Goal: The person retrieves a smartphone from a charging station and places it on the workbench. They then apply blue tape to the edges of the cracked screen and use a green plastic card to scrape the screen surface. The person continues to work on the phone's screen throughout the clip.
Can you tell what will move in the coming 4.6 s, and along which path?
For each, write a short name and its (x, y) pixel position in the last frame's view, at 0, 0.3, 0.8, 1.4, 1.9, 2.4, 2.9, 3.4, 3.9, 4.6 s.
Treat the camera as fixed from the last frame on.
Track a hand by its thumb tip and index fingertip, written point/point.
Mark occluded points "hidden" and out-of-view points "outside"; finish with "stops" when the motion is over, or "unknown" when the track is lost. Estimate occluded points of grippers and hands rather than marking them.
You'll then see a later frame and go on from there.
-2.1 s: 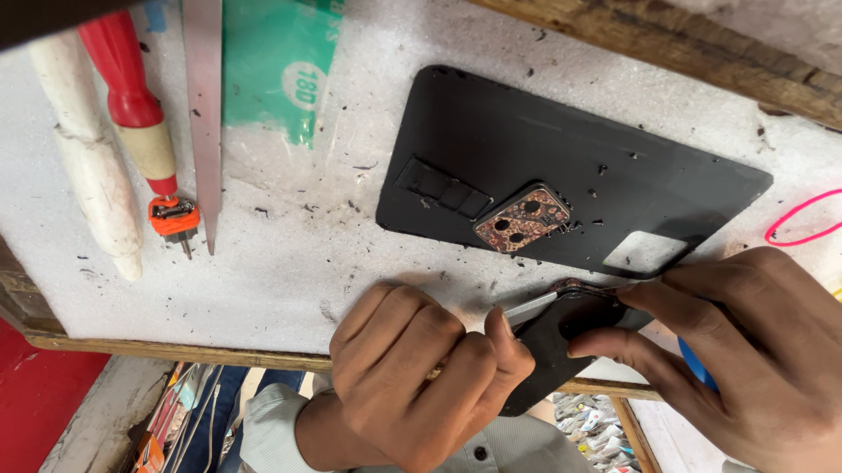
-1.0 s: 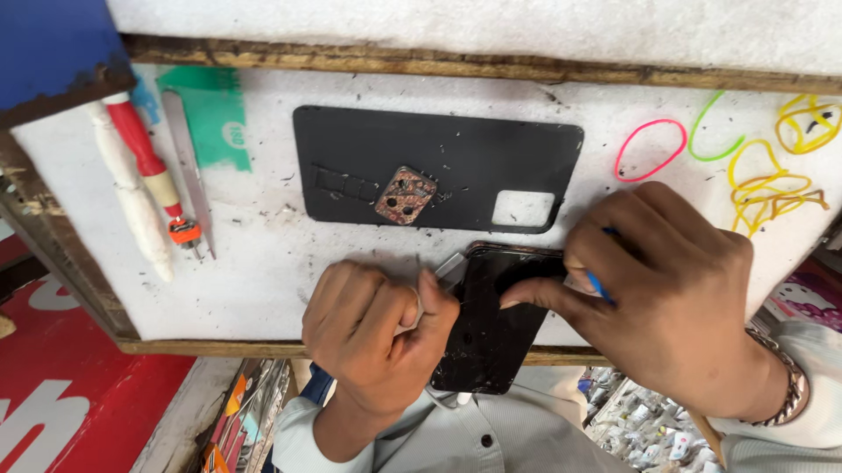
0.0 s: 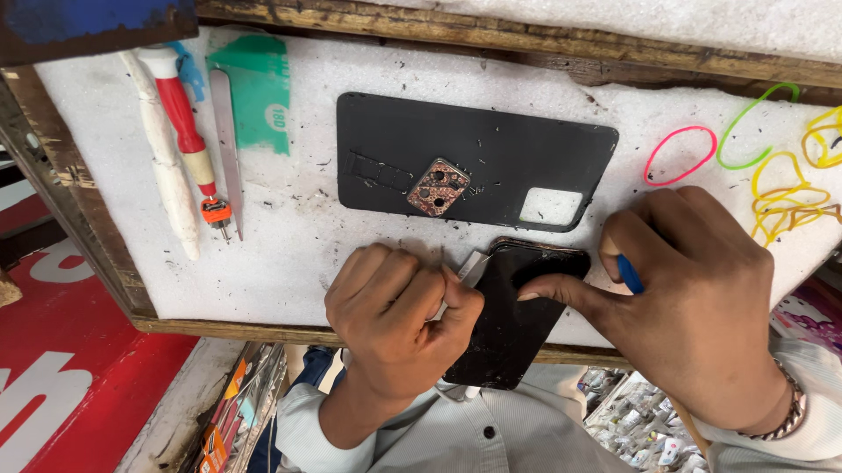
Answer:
black smartphone with cracked screen: (514, 314) (513, 316) (513, 317) (514, 317) (514, 318) (513, 320) (516, 331) (509, 337) stops
small metal razor blade: (472, 268) (469, 270) (467, 274) (465, 276) (468, 279) (462, 286) (436, 342) stops
blue and yellow glue tube: (629, 275) (624, 274) (622, 276) (628, 279) (631, 291) (627, 281) (629, 288) (624, 289) (626, 297) (628, 306)
left hand: (448, 272)/(430, 304) (444, 277)/(429, 305) (445, 283)/(432, 303) (450, 283)/(436, 301) (454, 279)/(439, 295) (452, 292)/(436, 308) (502, 387)/(435, 323) (465, 431)/(433, 317) (462, 427)/(433, 326) (462, 420)/(441, 328)
right hand: (539, 291)/(636, 278) (538, 295)/(628, 273) (538, 296)/(625, 281) (537, 296)/(632, 284) (537, 298)/(629, 291) (532, 292)/(626, 283) (534, 303)/(630, 290) (530, 306)/(630, 297) (531, 309)/(631, 304) (533, 304)/(632, 312)

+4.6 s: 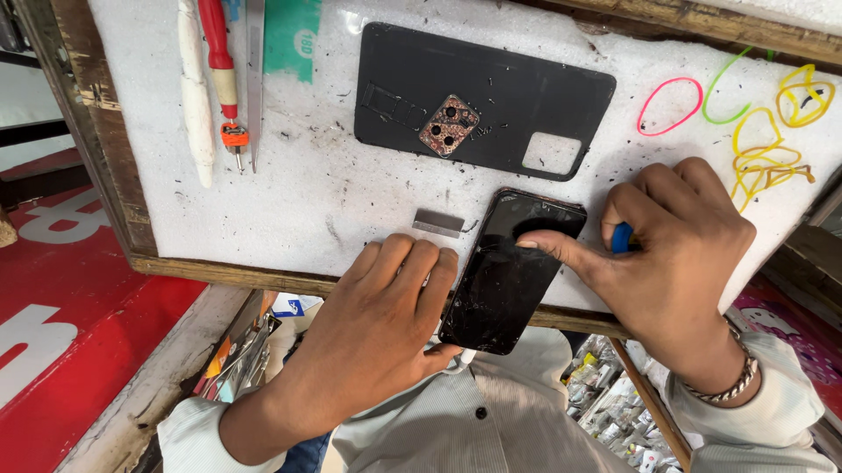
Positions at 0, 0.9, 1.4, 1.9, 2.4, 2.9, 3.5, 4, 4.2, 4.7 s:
black smartphone with cracked screen: (510, 272) (524, 274) (524, 274) (526, 274) (527, 273) (527, 274) (527, 272) (530, 272) stops
blue and yellow glue tube: (622, 238) (656, 227) (666, 201) (685, 204) (696, 205) (709, 222) (701, 218) (703, 223) (706, 218) (693, 213)
left hand: (459, 358)/(444, 263) (463, 355)/(439, 279) (463, 355)/(438, 278) (462, 354)/(440, 277) (463, 355)/(444, 270) (464, 355)/(447, 265) (463, 358)/(448, 296) (467, 358)/(461, 282) stops
right hand: (533, 243)/(626, 243) (565, 238)/(632, 207) (586, 265)/(592, 209) (593, 261)/(598, 204) (594, 259)/(606, 199) (604, 260)/(641, 226) (592, 258)/(629, 222) (602, 264)/(671, 246) (605, 261)/(679, 243) (602, 257)/(668, 234)

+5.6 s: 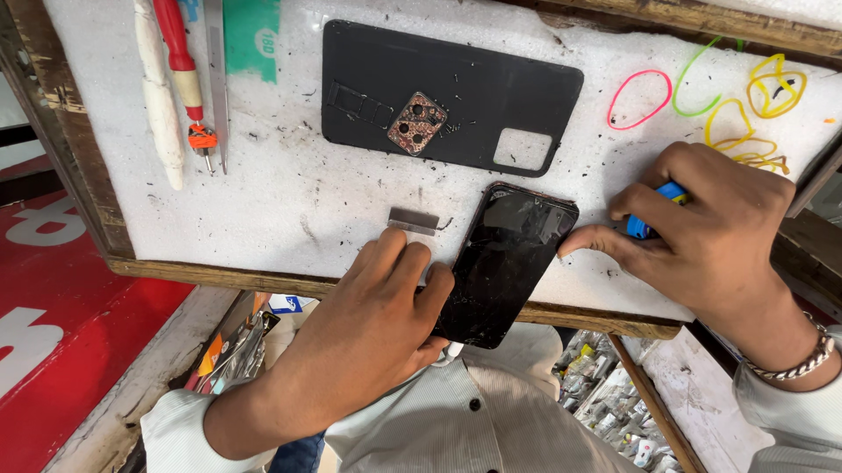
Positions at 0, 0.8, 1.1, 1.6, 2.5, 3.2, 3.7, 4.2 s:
left hand: (442, 353)/(428, 289) (445, 351)/(430, 297) (445, 350)/(432, 287) (442, 352)/(420, 301) (444, 348)/(428, 292) (440, 348)/(414, 302) (441, 346)/(420, 302) (443, 348)/(428, 302)
right hand: (569, 250)/(631, 212) (573, 251)/(643, 236) (566, 250)/(640, 237) (563, 249)/(623, 217) (569, 246)/(646, 231) (562, 242)/(628, 211) (560, 241)/(630, 227) (564, 244)/(633, 218)

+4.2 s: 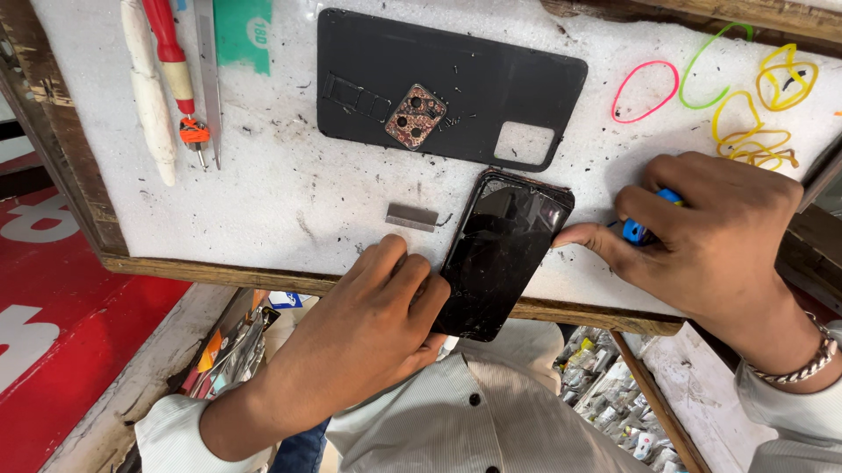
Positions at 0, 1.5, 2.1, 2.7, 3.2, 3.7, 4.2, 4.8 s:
blue and yellow glue tube: (654, 210) (640, 215) (628, 213) (653, 198) (647, 194) (689, 164) (661, 234) (621, 270)
left hand: (442, 347)/(427, 299) (438, 343)/(411, 312) (433, 338)/(406, 317) (441, 316)/(410, 304) (436, 308)/(407, 307) (435, 308)/(405, 306) (437, 310)/(407, 307) (448, 319)/(406, 306)
right hand: (566, 241)/(636, 214) (565, 244)/(632, 214) (563, 240)/(625, 199) (571, 218)/(594, 201) (597, 211)/(591, 194) (599, 203)/(619, 177) (637, 232)/(642, 215) (617, 247)/(555, 232)

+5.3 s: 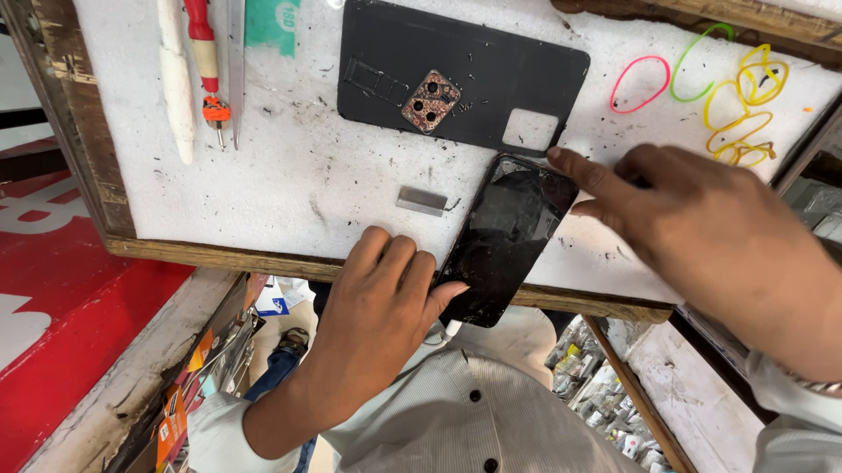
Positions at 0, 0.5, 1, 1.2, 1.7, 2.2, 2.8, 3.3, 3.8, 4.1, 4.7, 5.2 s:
black smartphone with cracked screen: (507, 240) (507, 238) (508, 236) (506, 237) (501, 234) (501, 233) (502, 233) (502, 234) (500, 234) (503, 238) (510, 270) (519, 328)
blue and yellow glue tube: hidden hidden hidden hidden hidden hidden (614, 182) (614, 181) (614, 179) (615, 182) (630, 247) (677, 320)
left hand: (460, 294)/(418, 283) (458, 313)/(416, 288) (450, 287)/(408, 289) (443, 294)/(397, 303) (445, 325)/(411, 285) (424, 315)/(414, 287) (414, 315)/(410, 293) (418, 312)/(415, 286) (403, 322)/(412, 294) (402, 330)/(411, 301) (455, 307)/(444, 271) (458, 356)/(431, 328)
right hand: (607, 216)/(564, 159) (582, 211)/(605, 171) (586, 214)/(617, 182) (587, 210)/(614, 176) (586, 211)/(610, 188) (584, 209)/(604, 176) (582, 211)/(590, 169) (586, 203)/(611, 184) (578, 205)/(598, 169) (583, 212)/(593, 169) (620, 270)/(640, 250) (613, 364)/(659, 318)

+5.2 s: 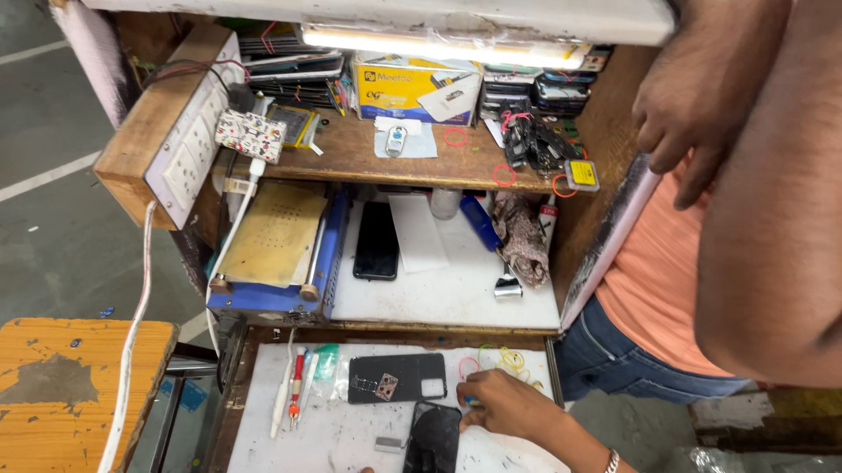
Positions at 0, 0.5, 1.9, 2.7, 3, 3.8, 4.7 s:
right hand: (462, 430)/(469, 406) (462, 422)/(460, 399) (454, 417)/(460, 401) (459, 413)/(462, 399) (459, 413)/(468, 401) (458, 414)/(456, 392) (457, 413)/(460, 392)

